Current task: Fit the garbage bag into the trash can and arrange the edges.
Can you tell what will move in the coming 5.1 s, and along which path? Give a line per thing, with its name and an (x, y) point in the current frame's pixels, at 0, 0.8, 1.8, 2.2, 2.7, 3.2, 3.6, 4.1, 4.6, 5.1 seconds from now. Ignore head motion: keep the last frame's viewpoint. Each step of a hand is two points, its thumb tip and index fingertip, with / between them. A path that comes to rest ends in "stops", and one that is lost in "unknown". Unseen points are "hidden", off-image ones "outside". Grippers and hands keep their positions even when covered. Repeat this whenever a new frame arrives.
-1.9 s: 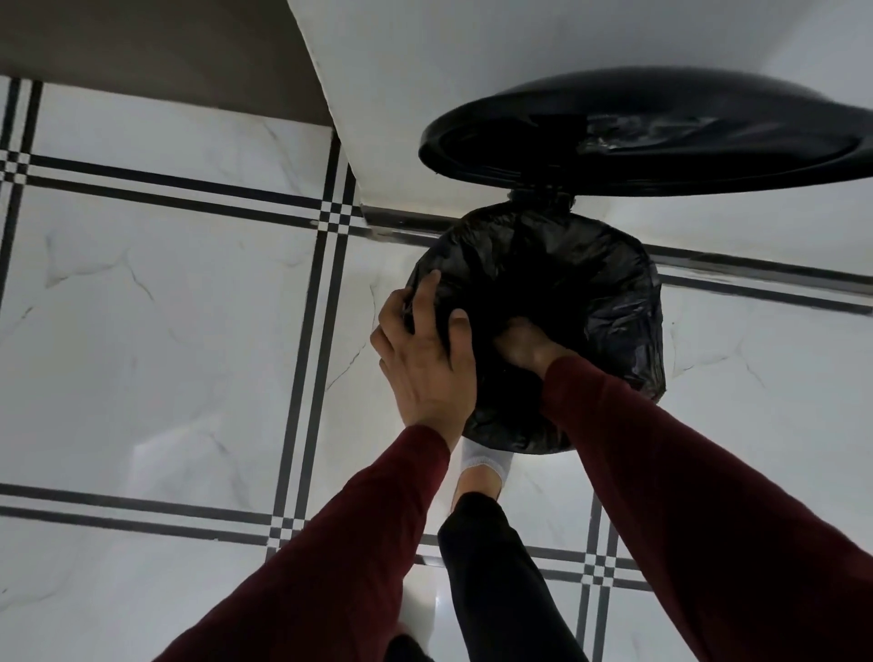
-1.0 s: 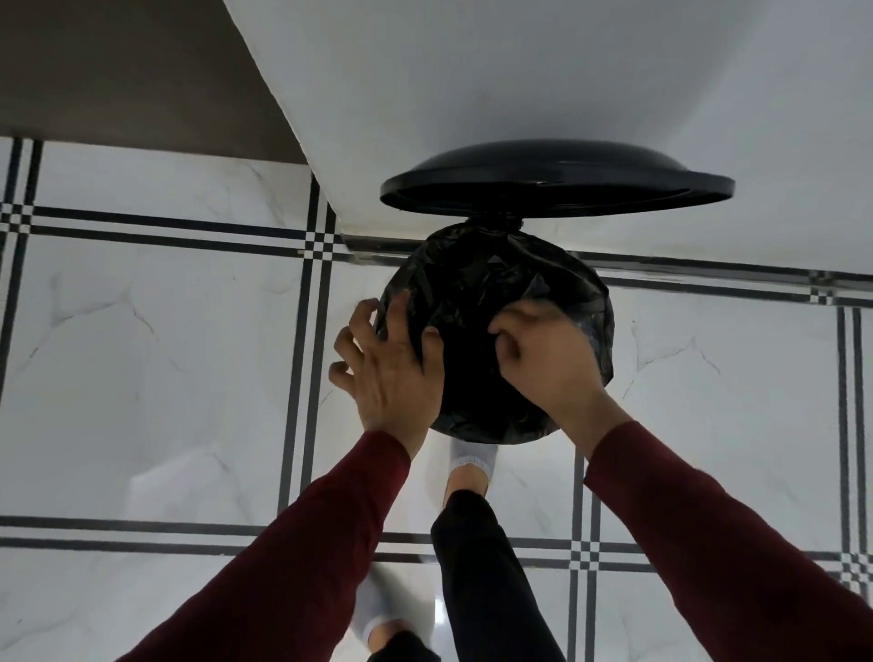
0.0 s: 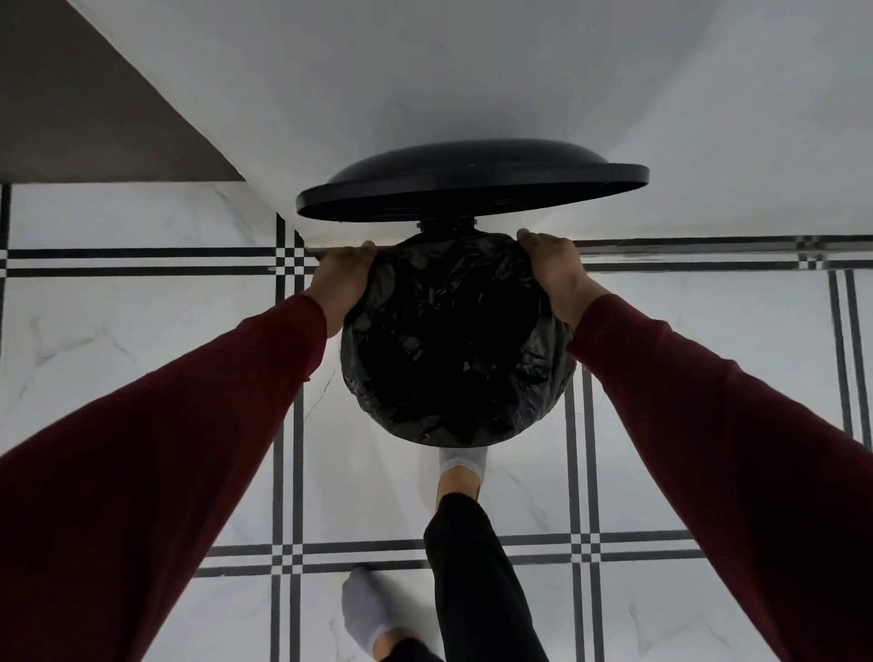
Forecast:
left hand: (374, 245)/(381, 267) (355, 254)/(373, 279) (339, 327)/(345, 309) (363, 306)/(366, 274) (400, 342)/(389, 269) (365, 390)/(389, 395) (373, 391)/(382, 386) (382, 395)/(391, 390) (337, 399)/(339, 404) (357, 344)/(349, 351)
right hand: (516, 233)/(511, 261) (545, 227)/(534, 262) (560, 297)/(541, 314) (548, 269)/(536, 247) (526, 290)/(526, 244) (556, 345)/(551, 352) (554, 374)/(545, 363) (554, 378)/(539, 366) (565, 374)/(548, 368) (445, 351)/(447, 343)

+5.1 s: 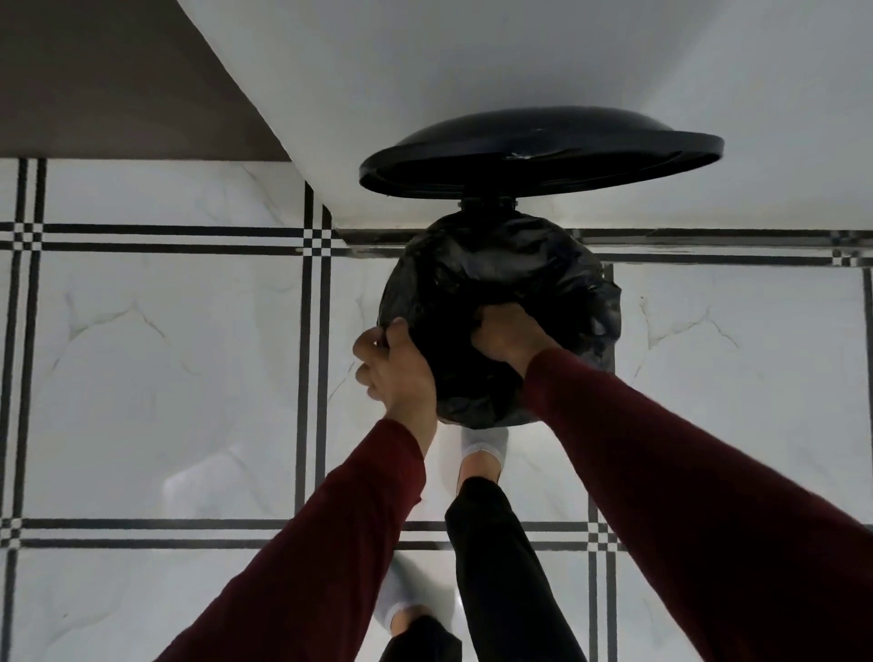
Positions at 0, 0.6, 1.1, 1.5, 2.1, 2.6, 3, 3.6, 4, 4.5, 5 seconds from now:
left hand: (394, 321)/(384, 328) (402, 331)/(393, 326) (406, 317)/(386, 294) (427, 261)/(432, 220) (440, 232)/(436, 242) (443, 234)/(424, 249) (435, 236)/(422, 259) (400, 219)/(406, 244) (428, 214)/(423, 238) (400, 222)/(414, 238) (380, 333)/(401, 339)
right hand: (475, 333)/(476, 326) (458, 333)/(469, 330) (491, 325)/(489, 323) (538, 252)/(540, 218) (534, 205)/(551, 249) (559, 211)/(568, 246) (576, 198)/(579, 234) (560, 211)/(564, 243) (548, 205)/(550, 237) (582, 211)/(569, 246) (603, 325)/(605, 325)

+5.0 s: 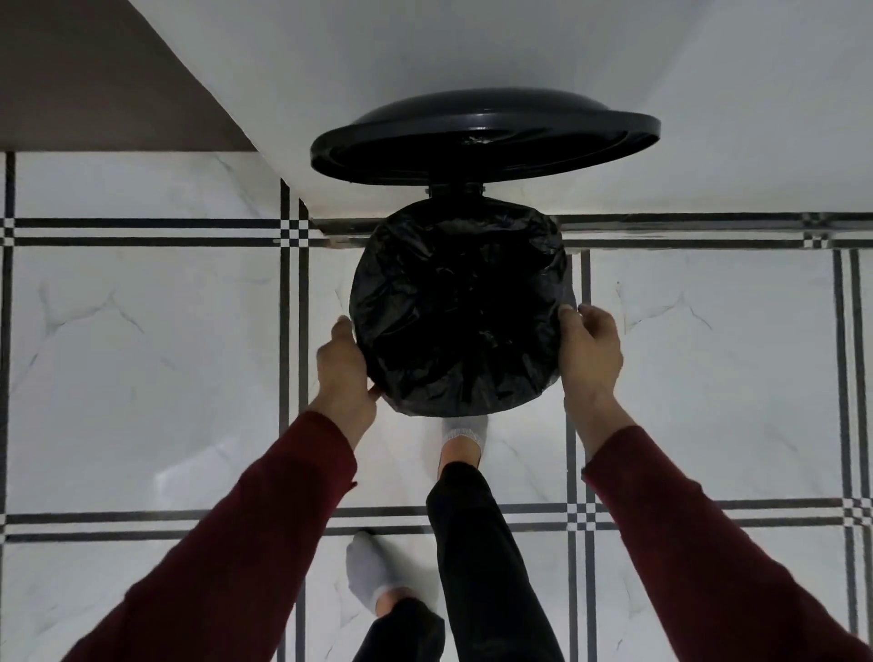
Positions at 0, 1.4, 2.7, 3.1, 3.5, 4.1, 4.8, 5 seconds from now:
left hand: (350, 321)/(371, 326) (392, 369)/(395, 366) (351, 361)/(388, 358) (374, 350)/(391, 351) (374, 339)/(390, 347) (378, 340)/(389, 338) (368, 321)/(371, 323) (351, 317)/(376, 316)
right hand: (568, 308)/(572, 308) (550, 367)/(549, 345) (541, 378)/(536, 356) (539, 362)/(529, 351) (544, 362)/(539, 356) (559, 337)/(536, 334) (572, 332)/(546, 334) (571, 328)/(548, 329)

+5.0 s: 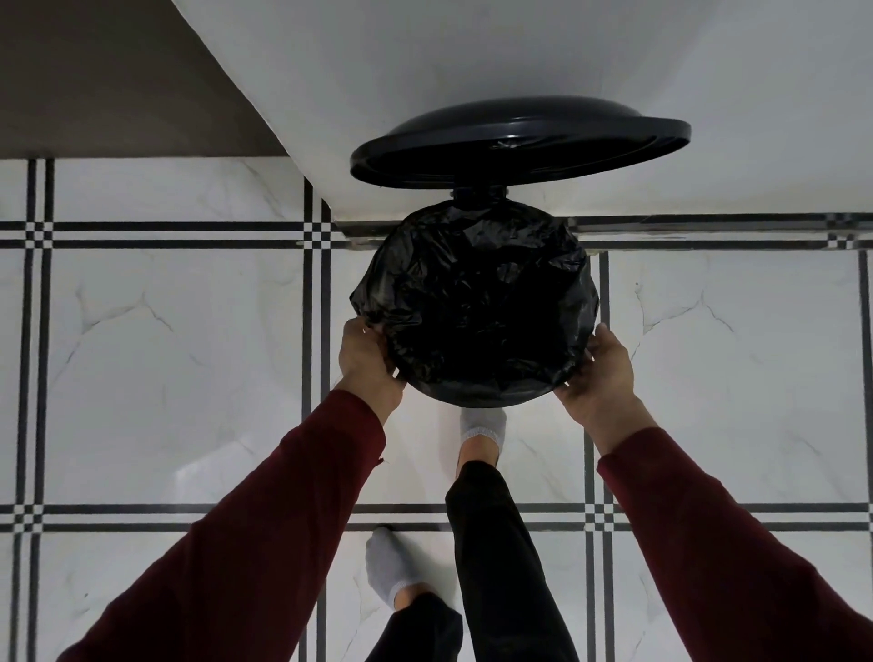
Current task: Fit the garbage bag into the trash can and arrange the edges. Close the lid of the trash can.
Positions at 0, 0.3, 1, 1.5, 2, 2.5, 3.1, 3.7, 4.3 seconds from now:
black garbage bag: (479, 303) (478, 303) (480, 302) (481, 302) (486, 300) (485, 301) (488, 302) (494, 324) (494, 324)
black trash can lid: (520, 142) (520, 142) (520, 142) (520, 142) (520, 142) (520, 142) (520, 142) (520, 142) (506, 228)
left hand: (378, 317)/(402, 316) (388, 316)/(406, 324) (370, 314)/(401, 319) (372, 322)/(396, 333) (368, 257)/(396, 280) (385, 241)/(378, 242) (397, 223)/(407, 243) (344, 168)/(320, 150) (506, 293)/(501, 226)
right hand: (592, 328)/(569, 330) (605, 317)/(573, 327) (603, 301)/(551, 306) (605, 315)/(569, 326) (609, 291)/(587, 305) (560, 266)/(570, 239) (534, 198)/(529, 222) (723, 143)/(717, 124) (559, 291)/(584, 219)

